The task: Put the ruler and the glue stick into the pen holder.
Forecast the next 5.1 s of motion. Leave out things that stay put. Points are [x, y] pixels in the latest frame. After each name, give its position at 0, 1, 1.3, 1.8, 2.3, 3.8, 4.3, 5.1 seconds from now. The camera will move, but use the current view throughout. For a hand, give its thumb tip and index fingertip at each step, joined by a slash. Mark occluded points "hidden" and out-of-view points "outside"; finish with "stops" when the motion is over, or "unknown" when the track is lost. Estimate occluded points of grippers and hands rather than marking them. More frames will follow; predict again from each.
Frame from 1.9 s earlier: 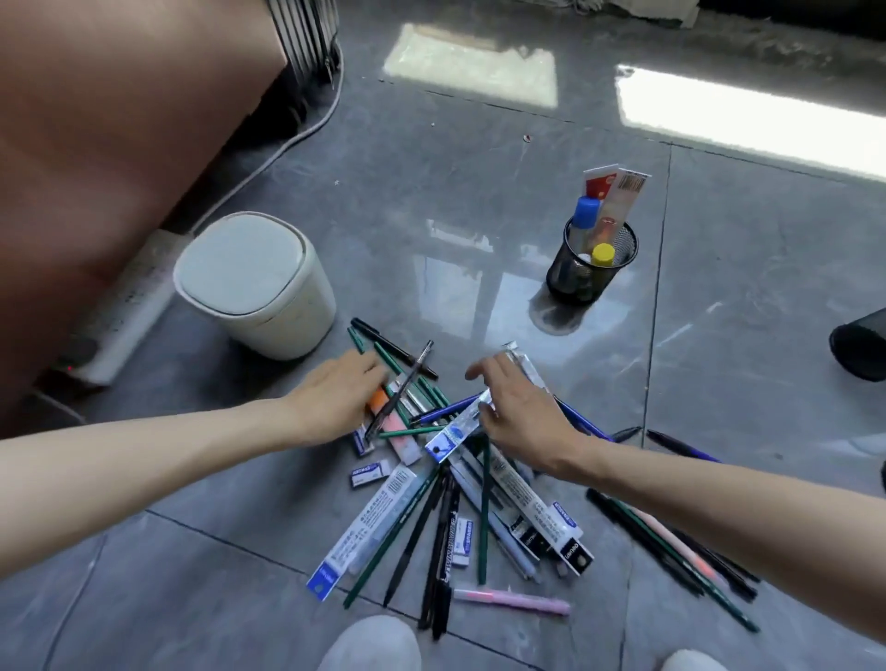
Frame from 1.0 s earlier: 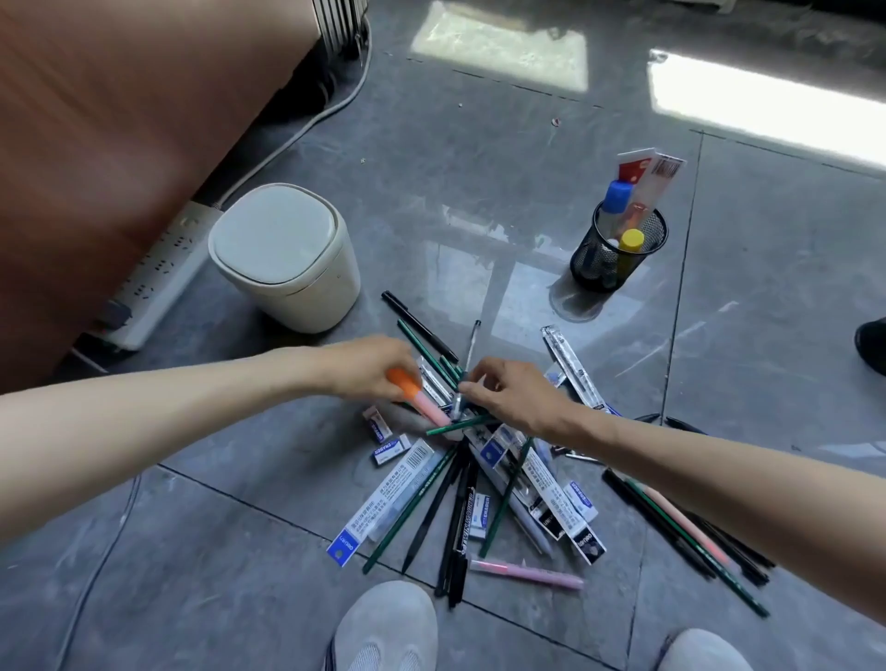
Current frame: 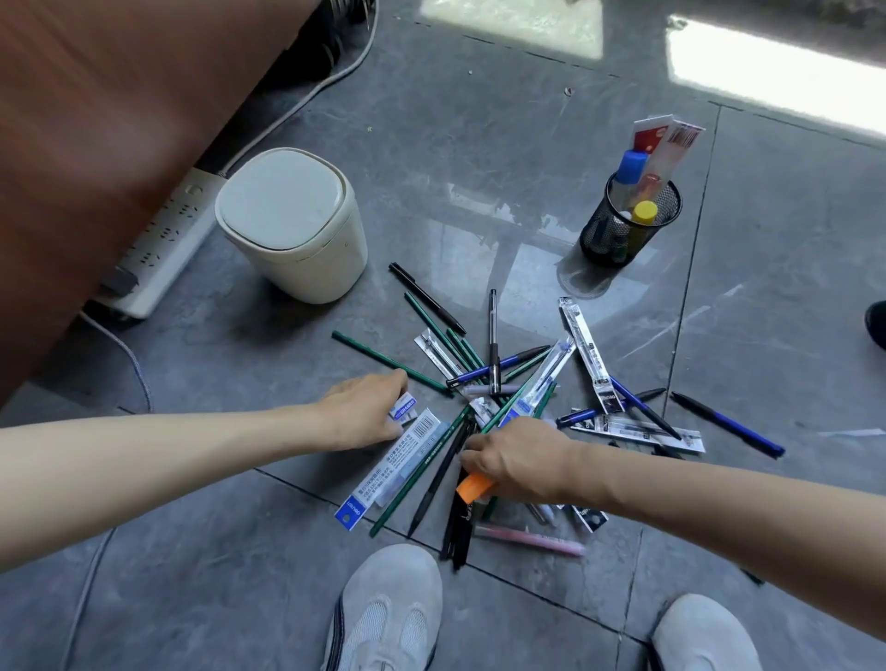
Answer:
orange-capped glue stick: [485, 480] [650, 236] [720, 180] [729, 174] [702, 163] [671, 189] stops
small blue and white eraser: [403, 407] [520, 282] [623, 168] [652, 163] [623, 191] hidden hidden hidden
small blue and white eraser: [434, 377] [517, 285] [576, 238] [670, 162] [632, 190] hidden hidden hidden
small blue and white eraser: [523, 412] [611, 256] [678, 199] hidden hidden hidden hidden hidden
left hand: [401, 424]/[397, 400] [535, 264]/[539, 271] [639, 196]/[638, 185] [679, 173]/[670, 165] [639, 187]/[634, 182] [651, 211]/[635, 192] [650, 198]/[644, 178] [626, 189]/[646, 179]
right hand: [472, 484]/[474, 461] [603, 234]/[616, 232] [672, 173]/[690, 173] [701, 135]/[698, 153] [682, 141]/[694, 164] [687, 238]/[695, 220] [684, 235]/[689, 214] [643, 395]/[668, 388]

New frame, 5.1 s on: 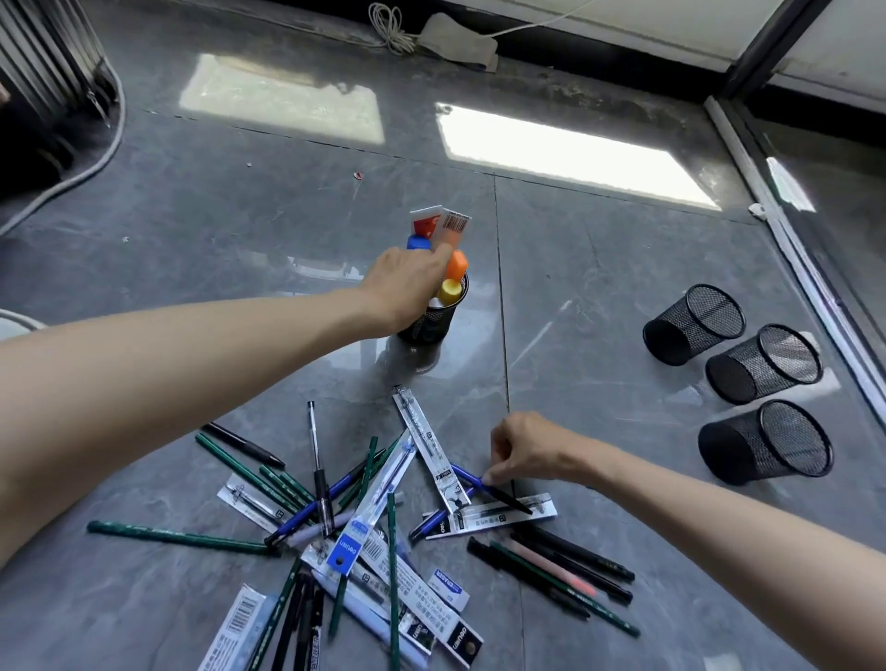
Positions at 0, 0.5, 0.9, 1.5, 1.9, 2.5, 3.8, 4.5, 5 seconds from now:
small blue and white eraser: [448, 589] [448, 589] [448, 589] [448, 589] [450, 590] [422, 286] hidden hidden hidden
bunch of pen refill packets: [431, 451] [439, 451] [472, 437] [492, 528] [477, 533] [477, 533] [441, 521] [465, 450] [464, 456]
blue-tipped refill packet: [372, 504] [372, 504] [372, 504] [372, 504] [372, 504] [372, 504] [374, 484] [362, 508] [380, 503]
blue and black pen: [490, 490] [461, 454] [517, 469] [517, 529] hidden hidden hidden [518, 533] [518, 533]
left hand: [415, 277]/[431, 264] [402, 380]/[424, 377] [381, 460]/[393, 456] [443, 564]/[453, 548] [433, 581]/[453, 559] [417, 277]/[425, 268] [377, 474]/[366, 450] [400, 429]/[398, 451] [421, 492]/[429, 479]
right hand: [486, 479]/[504, 467] [470, 476]/[475, 464] [508, 472]/[516, 475] [523, 551]/[532, 538] [491, 517]/[514, 518] [492, 466]/[499, 474] [457, 558]/[460, 505] [429, 452]/[430, 464] [426, 434]/[427, 448]

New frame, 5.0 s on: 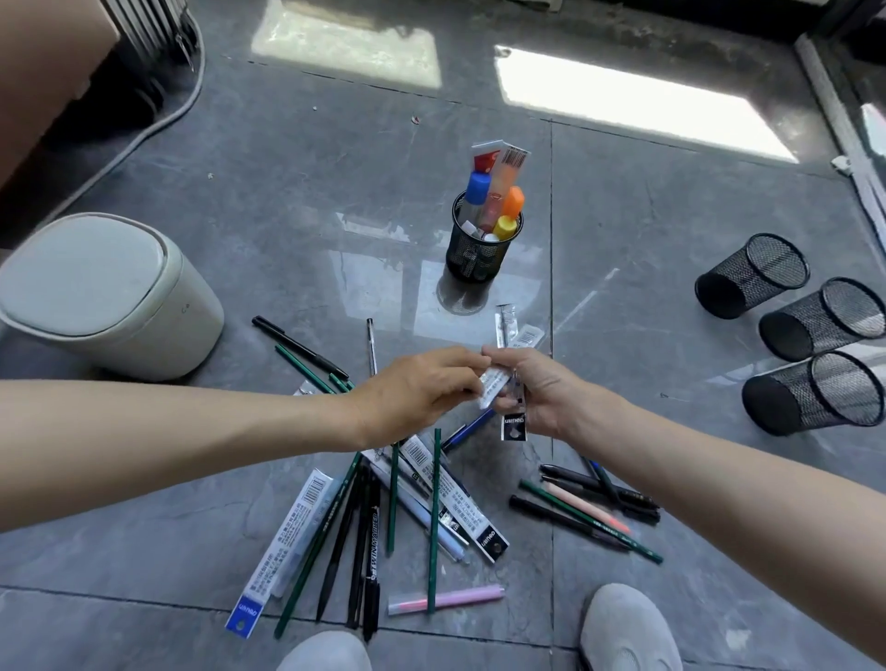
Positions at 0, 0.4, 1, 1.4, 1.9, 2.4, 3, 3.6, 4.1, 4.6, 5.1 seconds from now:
bunch of pen refill packets: [511, 374] [521, 391] [478, 390] [482, 447] [480, 483] [491, 454] [504, 445] [461, 443] [458, 440] [426, 465] [412, 470]
blue-tipped refill packet: [434, 407] [446, 405] [466, 402] hidden hidden hidden hidden hidden hidden hidden hidden
black-tipped refill packet: [454, 498] [454, 498] [454, 498] [454, 498] [484, 499] hidden hidden hidden hidden hidden hidden
left hand: [472, 396]/[479, 388] [433, 410]/[415, 401] [462, 404]/[461, 419] [393, 452]/[404, 446] [385, 467]/[398, 442] [362, 467]/[393, 469] [374, 482]/[382, 481] [306, 449]/[322, 443] [372, 409]/[398, 424] [399, 526]/[428, 417] [298, 491]/[333, 494]
right hand: [476, 353]/[478, 364] [487, 366]/[477, 366] [449, 355]/[450, 374] [448, 473]/[468, 457] [462, 480]/[466, 472] [433, 454]/[465, 472] [456, 432]/[469, 455] [417, 426]/[404, 431] [402, 391]/[398, 432] [388, 359]/[357, 419] [370, 474]/[361, 470]

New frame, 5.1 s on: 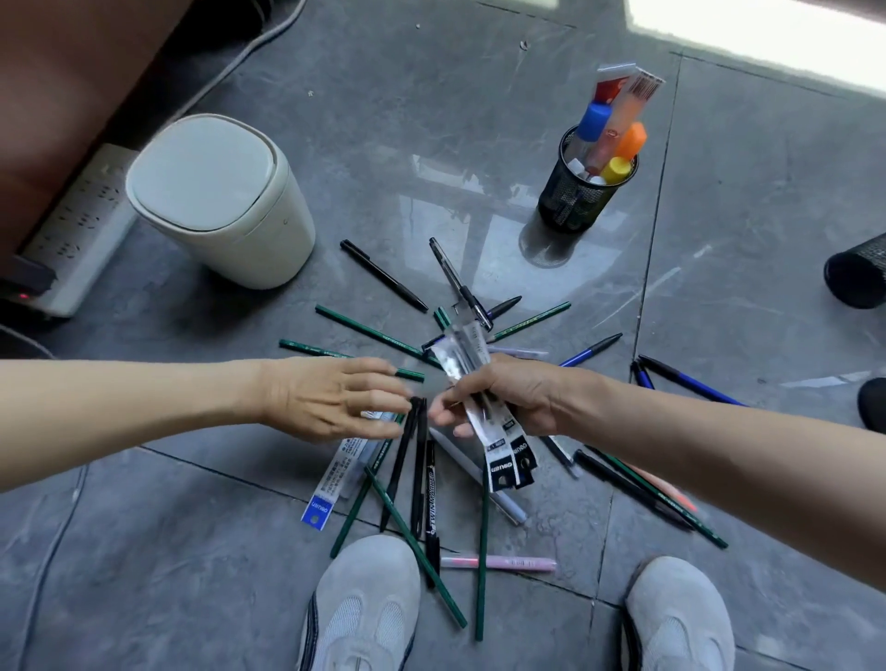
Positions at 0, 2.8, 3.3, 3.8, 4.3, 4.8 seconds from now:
bunch of pen refill packets: [485, 405] hidden hidden [473, 259] [508, 268] [525, 270]

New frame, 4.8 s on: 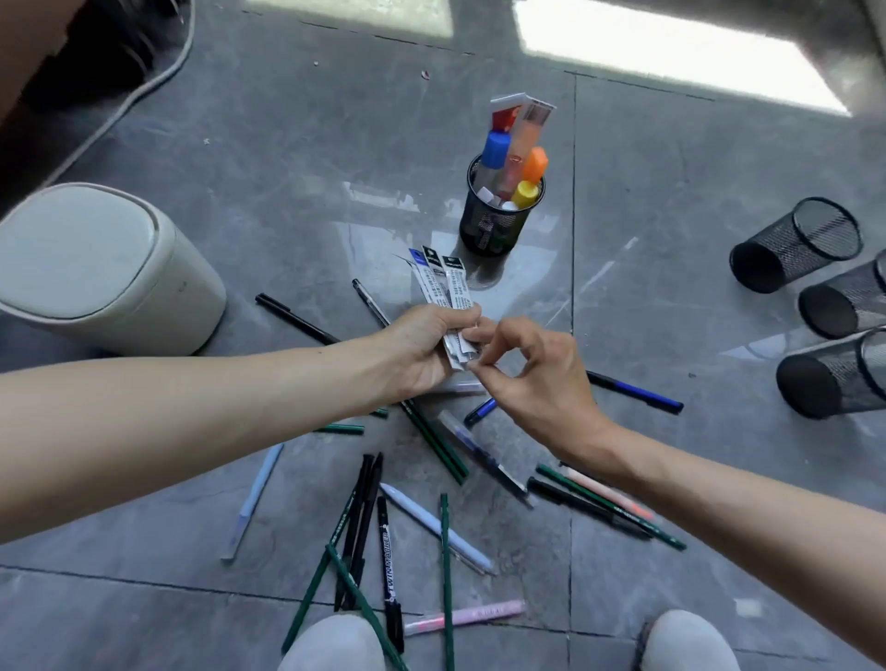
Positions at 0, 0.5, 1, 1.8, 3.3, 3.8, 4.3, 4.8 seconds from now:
bunch of pen refill packets: [448, 309] [467, 309] [482, 315] [499, 336] [705, 342] [725, 336] [731, 191] [674, 213]
black mesh pen holder: [835, 375] [835, 375] [835, 375] [835, 375] [835, 375] [831, 381] [663, 308] [617, 285]
left hand: [477, 314]/[486, 326] [492, 294]/[504, 319] [511, 306]/[514, 323] [532, 340]/[538, 357] [717, 347]/[716, 345] [738, 344]/[745, 346] [746, 201]/[744, 185] [672, 227]/[671, 200]
right hand: [480, 358]/[489, 363] [494, 360]/[516, 365] [505, 367]/[526, 369] [502, 402]/[520, 392] [753, 327]/[765, 322] [839, 392]/[850, 391] [703, 326]/[694, 316] [648, 302]/[641, 291]

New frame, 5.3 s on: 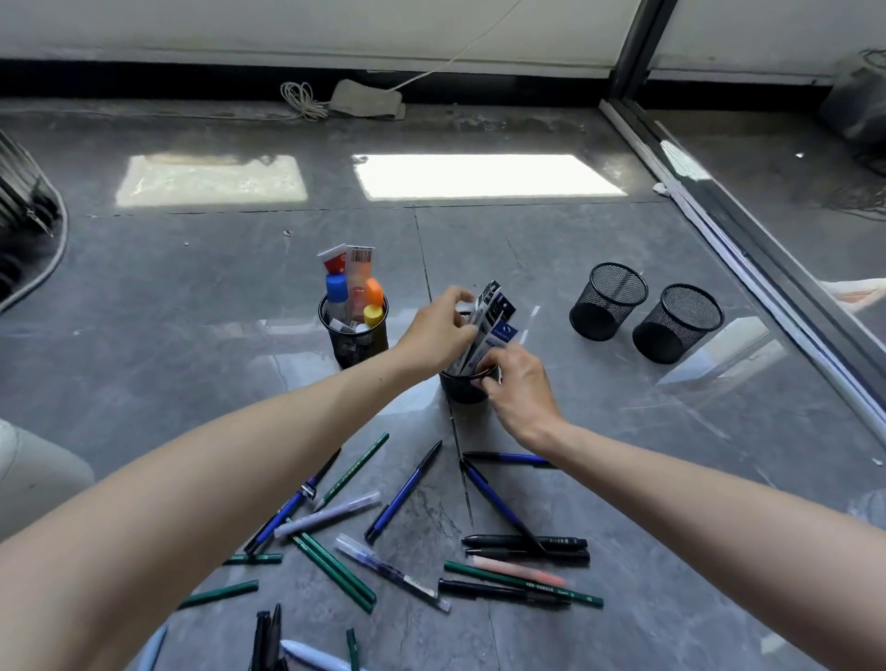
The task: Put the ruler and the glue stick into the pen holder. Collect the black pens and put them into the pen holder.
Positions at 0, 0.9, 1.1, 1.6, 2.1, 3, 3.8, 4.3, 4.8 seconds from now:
bunch of pen refill packets: [482, 329] [441, 293] stops
black mesh pen holder: [469, 368] [429, 330] stops
black mesh pen holder: [608, 302] [608, 302] [608, 302] [611, 301] [529, 333] [481, 360] stops
blue and black pen: [509, 458] [509, 458] [509, 458] [509, 458] [509, 458] [498, 466] [556, 453] [581, 481] [602, 494]
blue and black pen: [404, 491] [404, 491] [404, 491] [404, 491] [404, 491] [417, 468] [546, 453] [569, 466] [590, 488]
blue and black pen: [501, 505] [501, 505] [501, 505] [501, 505] [501, 505] [501, 505] [513, 521] [503, 459] [597, 493]
left hand: [472, 324]/[472, 298] [403, 318]/[406, 335] [411, 330]/[401, 344] [446, 359]/[445, 372] [437, 359]/[445, 365] [409, 474]/[398, 468] [484, 506]/[495, 489] [515, 456]/[506, 454] [499, 586]/[506, 566]
right hand: [484, 377]/[477, 372] [483, 359]/[473, 335] [533, 343]/[526, 344] [598, 328]/[600, 327] [515, 363]/[510, 358] [504, 473]/[513, 456] [516, 408]/[527, 439] [526, 417]/[535, 451] [535, 455]/[566, 473]

